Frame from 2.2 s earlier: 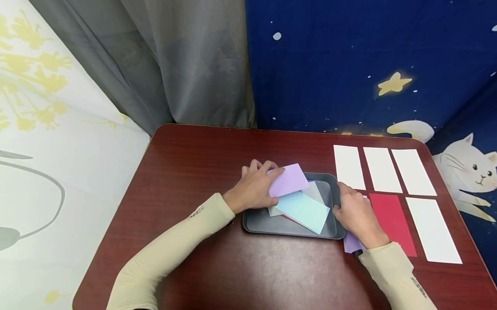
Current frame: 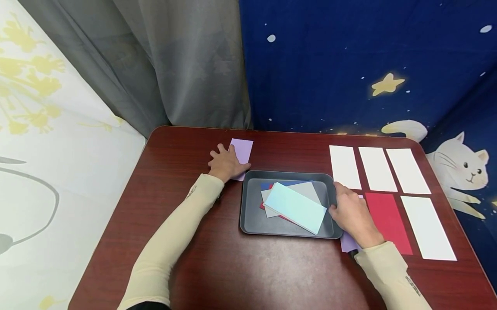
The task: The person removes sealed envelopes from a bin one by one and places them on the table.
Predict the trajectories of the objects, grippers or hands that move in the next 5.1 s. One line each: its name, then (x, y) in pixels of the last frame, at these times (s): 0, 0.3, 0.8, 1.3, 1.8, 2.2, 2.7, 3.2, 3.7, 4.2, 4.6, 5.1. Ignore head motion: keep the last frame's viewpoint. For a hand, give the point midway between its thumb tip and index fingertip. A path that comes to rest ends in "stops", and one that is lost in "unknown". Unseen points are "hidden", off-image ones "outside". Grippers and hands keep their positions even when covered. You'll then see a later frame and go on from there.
light blue envelope: (295, 208) (295, 208) (295, 208) (295, 208) (296, 208) (295, 210) (296, 205) (286, 181) (263, 164) (237, 153) (219, 150) (209, 153)
left hand: (235, 156) (239, 154) (265, 166) (286, 196) (292, 210) (289, 210) (289, 204) (280, 184) (257, 165) (232, 153) (214, 149) (206, 152)

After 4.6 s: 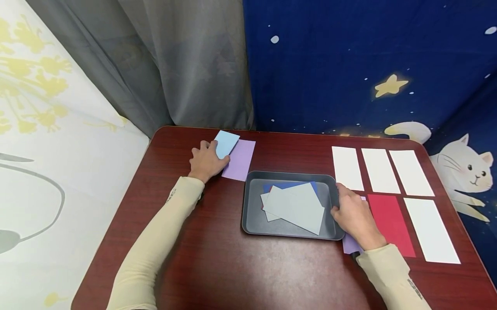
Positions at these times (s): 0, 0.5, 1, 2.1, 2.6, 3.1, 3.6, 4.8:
light blue envelope: (221, 150) (211, 153) stops
gray envelope: (294, 209) (294, 209) (294, 209) (294, 209) (294, 209) (295, 209) (292, 210) (285, 195)
left hand: (217, 149) (209, 152) (209, 153) (260, 172) (281, 200) (286, 211) (285, 212) (278, 196)

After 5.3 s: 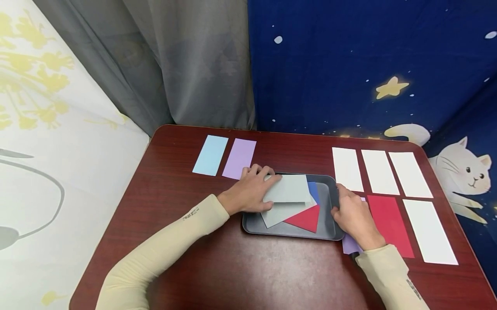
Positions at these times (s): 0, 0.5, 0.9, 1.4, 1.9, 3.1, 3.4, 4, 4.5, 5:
gray envelope: (281, 189) (276, 183) (271, 176) (267, 173) (261, 168) (241, 160) (237, 160) (228, 157) (219, 153) (212, 151)
left hand: (273, 190) (269, 183) (265, 177) (259, 173) (252, 169) (231, 161) (227, 161) (219, 158) (210, 154) (204, 151)

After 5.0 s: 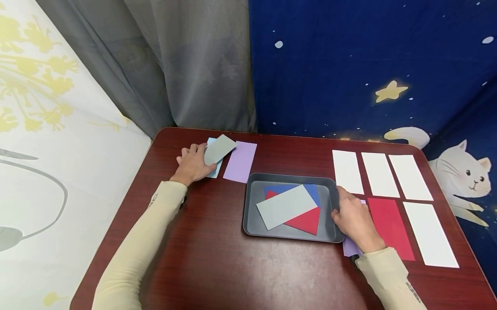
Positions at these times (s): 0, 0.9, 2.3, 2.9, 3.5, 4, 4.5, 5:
gray envelope: (214, 153) (199, 150) (187, 152) stops
left hand: (205, 153) (191, 151) (181, 153) (179, 153) (208, 150) (244, 165) (277, 195) (283, 210)

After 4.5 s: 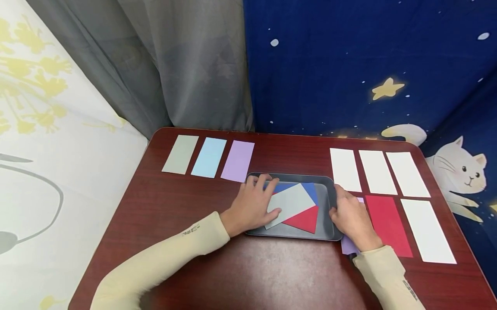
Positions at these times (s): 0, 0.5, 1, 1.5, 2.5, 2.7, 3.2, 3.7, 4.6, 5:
gray envelope: (285, 206) (286, 206) (286, 206) (284, 207) (280, 202) (276, 202) (267, 203) (252, 202) (229, 206) (225, 208)
left hand: (274, 195) (281, 209) (279, 208) (276, 208) (270, 206) (266, 206) (257, 207) (244, 207) (222, 209) (221, 212)

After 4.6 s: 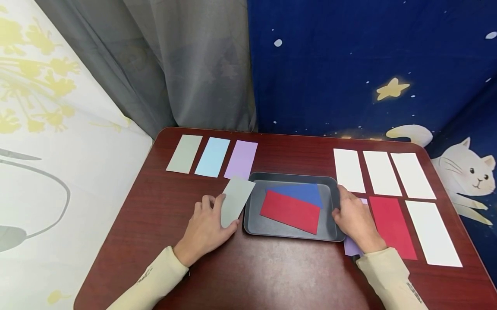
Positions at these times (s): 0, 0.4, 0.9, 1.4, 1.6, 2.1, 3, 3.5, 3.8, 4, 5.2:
gray envelope: (232, 206) (228, 208) (224, 213) (223, 213) (223, 213) (224, 208) stops
left hand: (225, 208) (224, 211) (219, 216) (219, 221) (219, 220) (234, 199) (284, 207) (289, 217) (289, 216) (289, 216) (286, 211)

